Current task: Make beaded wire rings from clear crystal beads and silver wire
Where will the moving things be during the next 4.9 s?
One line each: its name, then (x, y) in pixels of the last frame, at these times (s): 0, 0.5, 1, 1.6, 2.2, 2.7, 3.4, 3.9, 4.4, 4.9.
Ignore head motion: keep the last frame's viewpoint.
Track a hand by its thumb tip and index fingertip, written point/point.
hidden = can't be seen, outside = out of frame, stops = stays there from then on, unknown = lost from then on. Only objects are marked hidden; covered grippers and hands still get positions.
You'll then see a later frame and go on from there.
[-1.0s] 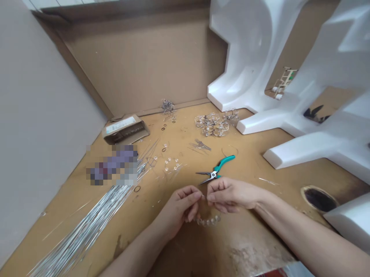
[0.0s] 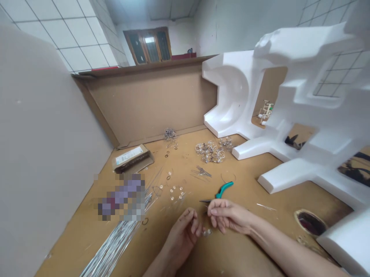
wire ring with clear crystal beads: (206, 225) (203, 214) (206, 222) (200, 216) (209, 216) (210, 216) (206, 215) (209, 218) (206, 211) (207, 218)
left hand: (195, 210)/(196, 217) (196, 210)/(201, 209) (195, 210)/(201, 210) (192, 207)/(194, 206) (200, 216)/(201, 210) (197, 215)/(199, 218) (196, 213)/(199, 216) (195, 213)/(198, 216) (193, 210)/(195, 214) (198, 214)/(200, 219)
right hand: (212, 212)/(210, 215) (214, 200)/(212, 203) (210, 211)/(209, 215) (209, 218)/(206, 215) (210, 205)/(208, 211) (209, 232)/(203, 213) (210, 221)/(206, 210) (209, 229)/(203, 213) (208, 216)/(209, 217) (211, 208)/(212, 214)

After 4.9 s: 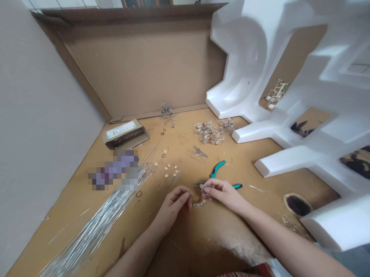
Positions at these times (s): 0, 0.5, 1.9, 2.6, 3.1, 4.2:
wire ring with clear crystal beads: (199, 197) (201, 208) (204, 216) (201, 217) (199, 212) (199, 212)
short silver wire piece: hidden hidden hidden hidden (200, 166) (203, 179)
left hand: (190, 193)/(192, 197) (195, 196)/(196, 200) (201, 204)/(199, 209) (196, 201)/(201, 203) (192, 177)/(197, 174) (202, 177)/(200, 180)
right hand: (204, 188)/(204, 193) (202, 196)/(202, 201) (206, 157)/(206, 160) (198, 152)/(199, 148) (210, 166)/(205, 169) (205, 182)/(205, 180)

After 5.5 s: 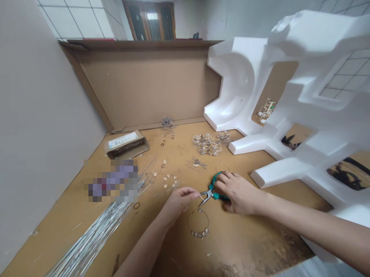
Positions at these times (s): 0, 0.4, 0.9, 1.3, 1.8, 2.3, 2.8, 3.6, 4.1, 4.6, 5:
teal-handled needle-nose pliers: (213, 193) (214, 191) (236, 171) (228, 185) (224, 187) (223, 188) (229, 193) (228, 190) (224, 196) (223, 196) (226, 197)
left hand: (201, 193)/(199, 197) (200, 194)/(198, 198) (193, 190)/(192, 194) (194, 192)/(193, 196) (196, 193)/(195, 198) (197, 195)/(196, 199) (202, 194)/(201, 198) (199, 193)/(195, 200) (198, 191)/(194, 199) (199, 192)/(195, 200) (201, 194)/(198, 202)

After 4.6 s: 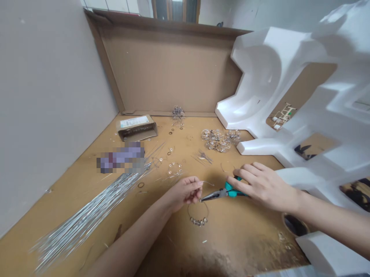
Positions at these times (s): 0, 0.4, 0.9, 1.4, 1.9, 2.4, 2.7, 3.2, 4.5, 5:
teal-handled needle-nose pliers: (228, 191) (230, 193) (235, 192) (227, 185) (231, 182) stops
wire ring with clear crystal beads: (198, 213) (198, 213) (198, 213) (198, 213) (198, 213) (202, 216) (204, 214) (205, 217) (204, 197) (203, 193)
short silver wire piece: (208, 183) (204, 190) (204, 177) (210, 189) (209, 191) (206, 187) (205, 192) (206, 189) (205, 182) (208, 182)
left hand: (204, 183)/(199, 190) (206, 184)/(202, 192) (200, 178)/(197, 185) (208, 191)/(202, 196) (208, 194)/(206, 199) (194, 205)/(195, 208) (200, 201)/(200, 205) (202, 203)/(205, 199) (198, 184)/(197, 187) (198, 183)/(197, 186)
right hand: (241, 185)/(228, 180) (245, 195)/(235, 190) (244, 199)/(236, 191) (227, 189)/(222, 180) (211, 191)/(208, 193) (209, 187)/(207, 189) (210, 191)/(207, 193) (211, 189)/(209, 192) (215, 190)/(205, 184) (213, 191)/(210, 189)

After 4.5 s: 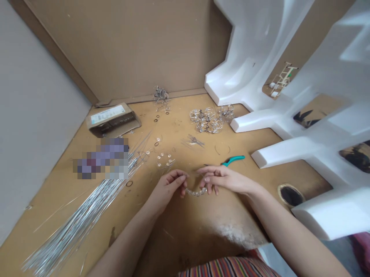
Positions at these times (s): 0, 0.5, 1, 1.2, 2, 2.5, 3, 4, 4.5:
wire ring with clear crystal beads: (196, 187) (195, 183) (200, 195) (201, 194) (200, 189) (200, 188) (198, 197) (196, 194) (199, 194)
left hand: (187, 177)/(188, 178) (188, 175)/(187, 177) (193, 183)/(193, 186) (194, 183)/(194, 185) (194, 182)/(192, 186) (193, 182)/(193, 183) (193, 183)/(195, 183) (190, 179)/(196, 184) (192, 182)/(197, 183)
right hand: (205, 180)/(196, 174) (204, 182)/(202, 178) (206, 169)/(201, 167) (204, 176)/(199, 175) (206, 177)/(200, 178) (206, 185)/(200, 176) (202, 190)/(196, 182) (201, 188)/(201, 188) (200, 188)/(199, 185)

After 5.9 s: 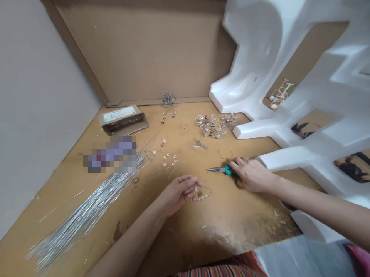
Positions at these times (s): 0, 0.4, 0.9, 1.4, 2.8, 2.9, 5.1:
teal-handled needle-nose pliers: (227, 170) (236, 175) (237, 188) (237, 188) (242, 195) (242, 195) (230, 192)
wire ring with clear crystal beads: (202, 193) (202, 194) (200, 195) (201, 195) (205, 200) (202, 199) (202, 204)
left hand: (196, 178)/(201, 186) (196, 179)/(200, 187) (198, 181)/(203, 190) (199, 181)/(203, 190) (200, 187)/(203, 190) (201, 188)/(203, 192) (206, 191)/(215, 189)
right hand: (240, 178)/(229, 166) (251, 186)/(239, 188) (253, 197)/(249, 196) (252, 196)/(252, 195) (258, 207)/(246, 207) (256, 206)/(243, 205) (246, 196)/(236, 186)

